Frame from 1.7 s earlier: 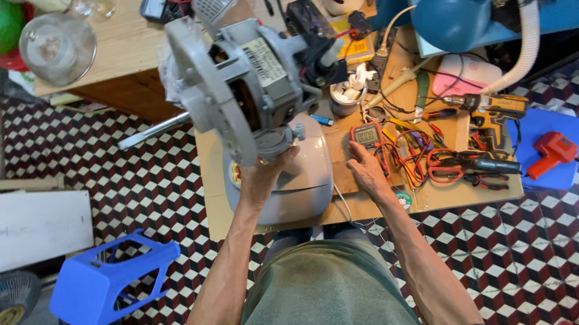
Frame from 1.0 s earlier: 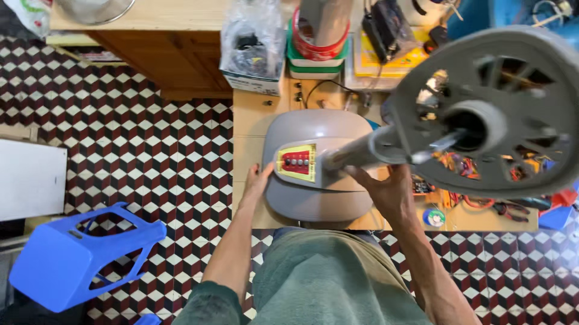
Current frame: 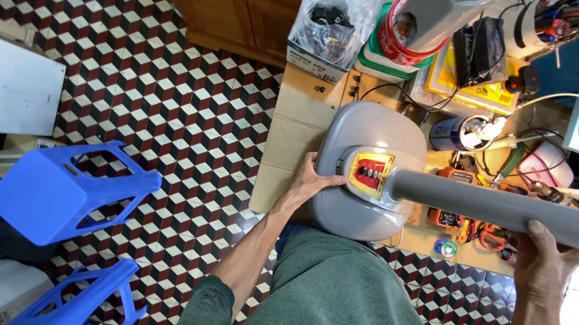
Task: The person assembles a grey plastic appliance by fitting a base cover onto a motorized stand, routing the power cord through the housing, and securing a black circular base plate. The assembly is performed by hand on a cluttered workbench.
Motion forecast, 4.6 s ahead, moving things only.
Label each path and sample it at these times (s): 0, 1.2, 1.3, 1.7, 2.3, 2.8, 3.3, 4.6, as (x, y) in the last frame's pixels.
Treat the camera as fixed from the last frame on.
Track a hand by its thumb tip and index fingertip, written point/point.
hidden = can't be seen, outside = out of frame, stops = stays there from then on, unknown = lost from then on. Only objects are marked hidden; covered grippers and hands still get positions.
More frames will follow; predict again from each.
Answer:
grey pedestal fan stand with motor: (421, 190) (406, 182) (408, 183) (412, 181) (405, 185) (450, 188) (415, 177) (399, 146)
left hand: (344, 182)/(322, 155) (334, 183)/(308, 159) (336, 183)/(308, 160) (335, 184)/(303, 164) (331, 181)/(304, 168) (376, 185)/(362, 159) (332, 191)/(313, 166) (339, 142)/(333, 128)
right hand: (533, 228)/(570, 216) (493, 202)/(510, 197) (492, 204)/(510, 195) (481, 199)/(500, 187) (467, 191)/(498, 176) (577, 213)/outside (522, 187)/(538, 178) (414, 155)/(446, 147)

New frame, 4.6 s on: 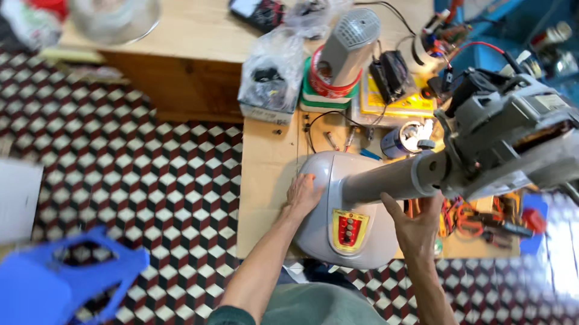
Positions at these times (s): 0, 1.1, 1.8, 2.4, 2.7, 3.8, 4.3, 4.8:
grey pedestal fan stand with motor: (375, 184) (375, 197) (372, 219) (368, 218) (367, 215) (313, 190) (324, 168) (337, 150)
left hand: (322, 189)/(313, 176) (330, 167)/(319, 158) (343, 178)/(320, 159) (298, 178)/(297, 175) (295, 176)/(295, 175) (362, 218)/(342, 192) (389, 189)/(366, 168) (412, 164)/(389, 146)
right hand: (386, 197)/(413, 182) (405, 186)/(422, 183) (378, 199)/(391, 150) (460, 259)/(494, 224) (441, 251)/(475, 219) (414, 181)/(395, 168) (426, 206)/(411, 195) (451, 123)/(457, 99)

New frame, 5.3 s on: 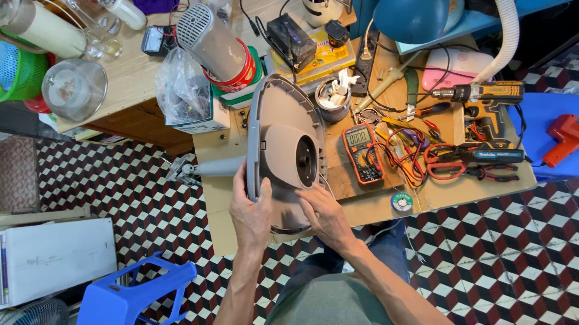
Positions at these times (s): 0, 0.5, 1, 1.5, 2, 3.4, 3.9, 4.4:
grey pedestal fan stand with motor: (262, 161) (239, 176) (252, 166) (261, 161) (262, 190) stops
left hand: (268, 179)/(249, 159) (267, 178)/(231, 165) (274, 176)/(245, 170) (282, 176)/(252, 166) (222, 272)/(206, 261) outside outside outside
right hand: (302, 203)/(299, 191) (404, 198)/(408, 186) (411, 206)/(404, 199) (409, 232)/(399, 225) (405, 232)/(398, 213) outside/(278, 320) outside outside

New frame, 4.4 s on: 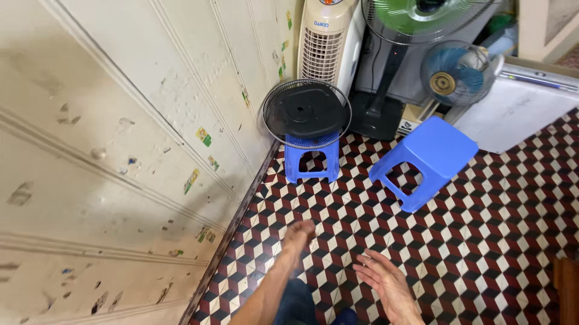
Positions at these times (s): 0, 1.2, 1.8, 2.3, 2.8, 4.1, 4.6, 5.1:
black plastic base plate: (308, 111) (301, 92) (420, 145) outside outside outside outside hidden
left hand: (312, 226)/(314, 224) (288, 112)/(289, 114) (364, 154)/(364, 159) outside outside outside outside unknown
right hand: (370, 257)/(367, 253) (345, 217)/(346, 215) (416, 231)/(417, 224) outside outside outside outside outside

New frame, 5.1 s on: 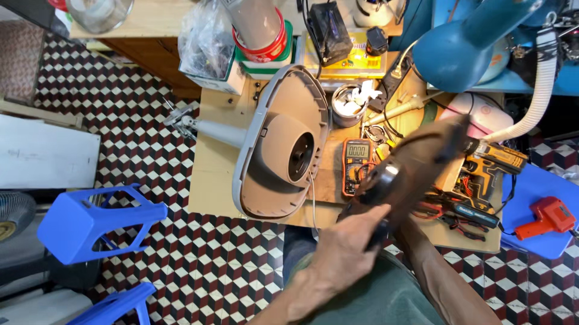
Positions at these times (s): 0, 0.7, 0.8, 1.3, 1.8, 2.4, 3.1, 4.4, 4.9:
grey pedestal fan stand with motor: (261, 142) (261, 142) (246, 146) (245, 149) (252, 150) (243, 138) (249, 154) (185, 156) (243, 219)
black plastic base plate: (407, 181) (290, 151) (291, 150) (281, 155) (280, 171) (282, 153) (286, 144) (245, 182) (271, 231)
left hand: (377, 239)/(382, 203) (277, 187)/(270, 169) (267, 189)/(258, 172) (247, 177)/(226, 159) (271, 150)/(240, 125) (278, 120)/(256, 113) (276, 131)/(259, 98) (209, 204)/(182, 170) (239, 247)/(226, 210)
right hand: (370, 177)/(366, 175) (299, 168)/(298, 165) (299, 167)/(301, 161) (300, 179)/(308, 170) (300, 189)/(309, 174) (293, 164)/(301, 152) (323, 169)/(332, 159) (333, 162)/(331, 159) (309, 219)/(303, 207)

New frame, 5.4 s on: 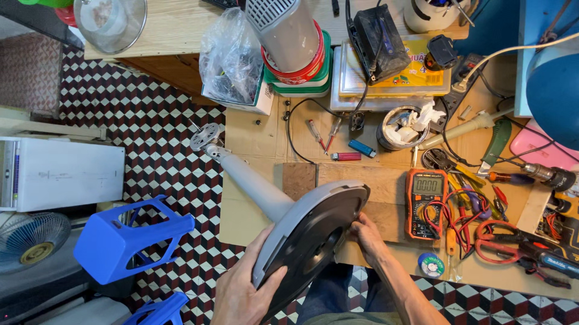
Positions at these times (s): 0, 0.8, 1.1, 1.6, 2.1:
grey pedestal fan stand with motor: (280, 209) (289, 183) (315, 191) (318, 201) (298, 197)
black plastic base plate: (314, 248) (332, 205) (354, 206) hidden hidden
left hand: (283, 270)/(268, 220) (316, 198)/(296, 164) (260, 135)/(261, 131) (278, 118)/(279, 120) (295, 131)/(303, 120)
right hand: (351, 227)/(344, 213) (342, 219)/(347, 197) (349, 220)/(358, 204) (350, 241)/(360, 236) (340, 222)/(348, 216)

